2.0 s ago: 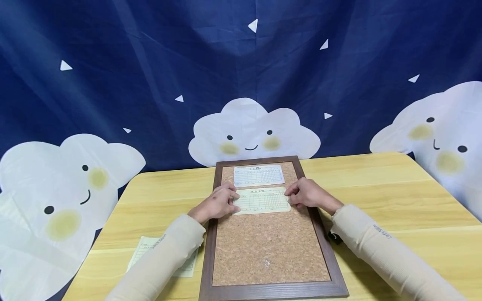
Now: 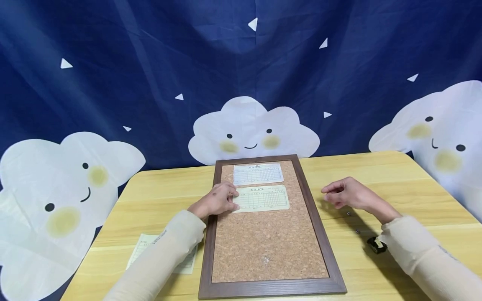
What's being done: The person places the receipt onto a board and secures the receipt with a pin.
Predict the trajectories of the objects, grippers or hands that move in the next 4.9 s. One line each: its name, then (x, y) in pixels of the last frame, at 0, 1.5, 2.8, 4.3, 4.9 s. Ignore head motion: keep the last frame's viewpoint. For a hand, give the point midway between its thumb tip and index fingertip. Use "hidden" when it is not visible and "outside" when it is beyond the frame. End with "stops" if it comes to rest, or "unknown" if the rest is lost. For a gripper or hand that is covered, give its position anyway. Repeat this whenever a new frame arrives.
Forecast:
small metal pushpin: (349, 213) (346, 212) (341, 202) (324, 197) (317, 194)
right hand: (323, 197) (346, 214) (341, 206) (324, 198) (318, 196)

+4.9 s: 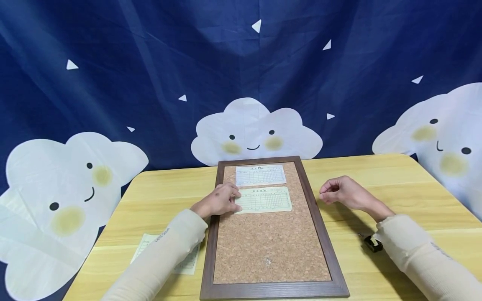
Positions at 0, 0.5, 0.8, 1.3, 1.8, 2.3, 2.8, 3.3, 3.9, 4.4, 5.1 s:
small metal pushpin: (320, 196) (311, 194) (307, 192) (305, 188) (302, 190) (298, 190) (295, 186) (291, 182) (287, 182) (285, 181) (279, 181)
right hand: (320, 198) (312, 196) (309, 195) (306, 193) (302, 193) (299, 194) (296, 189) (292, 185) (287, 183) (285, 182) (279, 181)

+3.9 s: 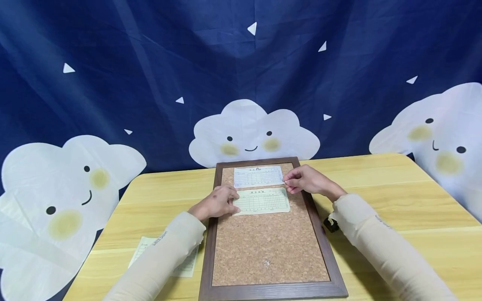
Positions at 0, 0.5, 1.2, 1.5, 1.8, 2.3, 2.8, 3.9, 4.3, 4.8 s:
small metal pushpin: (285, 182) (282, 182) (277, 181) (274, 181) (271, 181) (269, 182) (264, 184) (259, 188) stops
right hand: (285, 184) (283, 183) (277, 182) (274, 181) (272, 182) (269, 182) (263, 184) (258, 190) stops

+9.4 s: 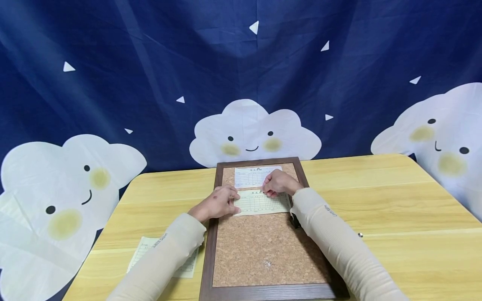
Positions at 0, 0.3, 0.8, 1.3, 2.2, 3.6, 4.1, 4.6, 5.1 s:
right hand: (261, 192) (261, 192) (261, 192) (261, 192) (261, 192) (263, 193) (263, 192) (267, 194) (274, 198)

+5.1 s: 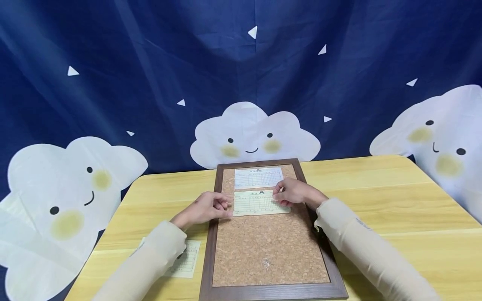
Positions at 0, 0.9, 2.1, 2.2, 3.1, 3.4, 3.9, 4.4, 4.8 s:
left hand: (230, 211) (219, 216) (201, 239) (200, 239) (185, 235) (179, 234) (169, 234) (160, 234) (152, 234)
right hand: (274, 199) (286, 206) (313, 215) stops

